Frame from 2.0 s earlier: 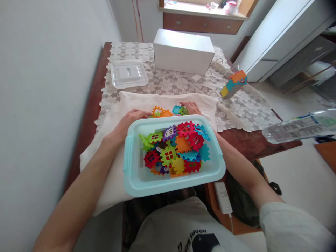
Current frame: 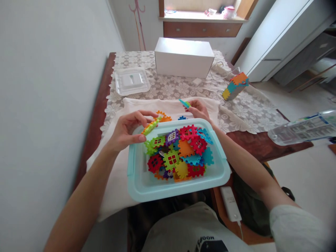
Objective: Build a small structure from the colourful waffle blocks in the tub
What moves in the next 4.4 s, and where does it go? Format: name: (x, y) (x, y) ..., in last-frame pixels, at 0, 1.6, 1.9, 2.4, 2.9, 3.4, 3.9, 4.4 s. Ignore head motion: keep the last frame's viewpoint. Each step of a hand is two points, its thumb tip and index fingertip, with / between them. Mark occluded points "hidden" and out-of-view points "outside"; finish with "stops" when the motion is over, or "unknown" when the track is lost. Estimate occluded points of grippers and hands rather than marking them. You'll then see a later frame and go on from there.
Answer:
orange waffle block with white window: (151, 125) (154, 144) (154, 144) (154, 144) (154, 144) (154, 144) hidden hidden
lime green window waffle block: (152, 127) (155, 168) (155, 168) (155, 168) (155, 168) (155, 168) hidden hidden
teal square waffle block: (184, 104) (181, 155) stops
lime green square waffle block: (188, 105) (170, 139) stops
solid orange square waffle block: (166, 119) (174, 120) (177, 119) (181, 119) (187, 112) (183, 137) stops
dark blue square waffle block: (182, 118) (180, 119) (183, 118) (183, 115) (182, 112) (183, 142) hidden hidden
purple waffle block with white window: hidden hidden (156, 122) (159, 121) (157, 121) (146, 109) (154, 143) (154, 143)
orange open-frame waffle block: (161, 115) (162, 117) (161, 117) (160, 119) (160, 119) (145, 106) (155, 163) (155, 163)
left hand: (148, 142)/(145, 129) (163, 132)/(162, 125) (161, 131)/(161, 127) (160, 132)/(160, 128) (158, 129)/(154, 123) (147, 114)/(142, 110) (130, 120)/(150, 123) (157, 132)/(164, 129)
right hand: (185, 108)/(188, 107) (177, 125)/(177, 125) (178, 125)/(175, 121) (182, 128)/(175, 120) (183, 117)/(188, 108) (214, 125)/(193, 125) (177, 121)/(173, 117) (177, 128)/(171, 129)

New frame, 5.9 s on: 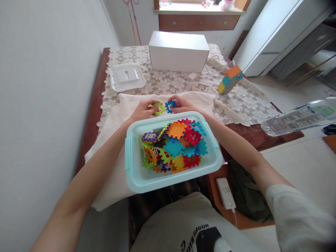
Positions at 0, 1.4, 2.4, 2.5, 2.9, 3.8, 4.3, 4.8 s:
small lime green waffle block: (159, 109) (157, 105) (158, 109) (158, 109) (161, 105) (163, 100) stops
small dark blue waffle block: (171, 106) (164, 104) (167, 103) (168, 103) (170, 101) stops
left hand: (163, 108)/(161, 106) (166, 103)/(158, 104) (167, 105)/(162, 105) (167, 105)/(162, 104) (164, 100)/(165, 101) (165, 105)/(164, 98) (167, 110)/(165, 97) (167, 108)/(166, 97)
right hand: (170, 112)/(168, 104) (160, 107)/(159, 102) unknown

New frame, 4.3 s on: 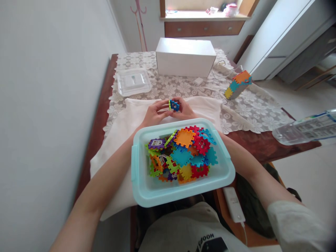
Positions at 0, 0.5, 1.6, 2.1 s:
small dark blue waffle block: (175, 106) (177, 105) (173, 106) (170, 113)
right hand: (167, 114)/(171, 102) (165, 115)/(172, 103) (170, 112)/(174, 104) (174, 103)/(172, 103)

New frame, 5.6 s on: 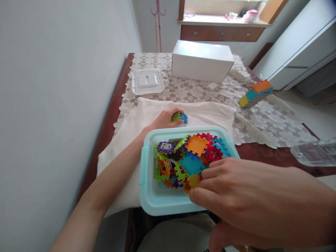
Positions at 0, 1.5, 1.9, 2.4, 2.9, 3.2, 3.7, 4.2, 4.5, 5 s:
small lime green waffle block: (176, 116) hidden (172, 111) (175, 109) (175, 113) stops
small dark blue waffle block: (184, 118) hidden (181, 108) (182, 111) (181, 113) hidden hidden hidden hidden hidden
light blue triangular waffle block: hidden (220, 168) (220, 168) (208, 138) (197, 110) (182, 116) stops
right hand: (202, 223)/(211, 212) (215, 140)/(214, 144) (211, 139)/(213, 140) (215, 162)/(209, 168) (194, 116)/(201, 105) (181, 114)/(186, 110) (181, 119)/(184, 116) (182, 117)/(186, 116) (179, 118)/(187, 119) (180, 119)/(184, 119)

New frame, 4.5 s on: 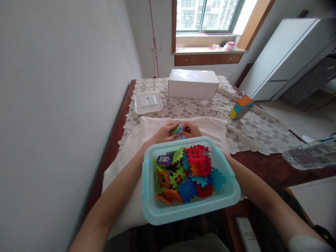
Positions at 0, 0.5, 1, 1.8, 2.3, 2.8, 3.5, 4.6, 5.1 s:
small lime green waffle block: (175, 130) (174, 130) (174, 129) (175, 127) (175, 127) (177, 124) (178, 122) (178, 129) (176, 125)
small dark blue waffle block: hidden hidden (179, 128) (181, 127) (181, 127) (182, 124) hidden (185, 130) (188, 125)
left hand: (181, 135)/(182, 124) (180, 135)/(181, 125) (179, 137)/(178, 123) (179, 132)/(177, 123) (180, 131)/(177, 123) (180, 132)/(176, 121) (179, 129)/(176, 119) (181, 135)/(183, 127) (180, 129)/(179, 125)
right hand: (178, 132)/(185, 132) (179, 133)/(183, 133) (179, 133)/(176, 124) (178, 132)/(180, 125) (179, 133)/(180, 124) (182, 129)/(182, 122) (182, 129)/(182, 120) (183, 131)/(184, 124) (182, 125)/(188, 123)

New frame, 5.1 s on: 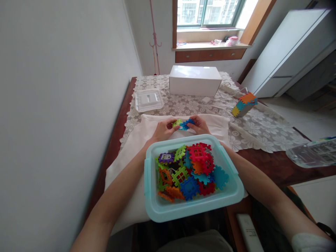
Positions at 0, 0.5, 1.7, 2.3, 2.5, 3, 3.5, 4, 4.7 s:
light blue triangular waffle block: (184, 126) (180, 122) (184, 127) (184, 123) (185, 121) (184, 124) (184, 125) (181, 122) (176, 117)
left hand: (182, 127)/(181, 122) (177, 121)/(175, 119) (183, 131)/(180, 120) (182, 128)/(177, 117) (182, 129)/(178, 119) (181, 130)/(178, 121) (183, 131)/(180, 123) (182, 133)/(184, 123) (177, 119)/(171, 115)
right hand: (183, 123)/(190, 121) (186, 125)/(188, 120) (183, 126)/(183, 127) (183, 124)/(185, 124) (183, 125)/(183, 125) (183, 127)/(182, 125) (182, 127)/(181, 126) (181, 129)/(180, 128) (186, 127)/(188, 120)

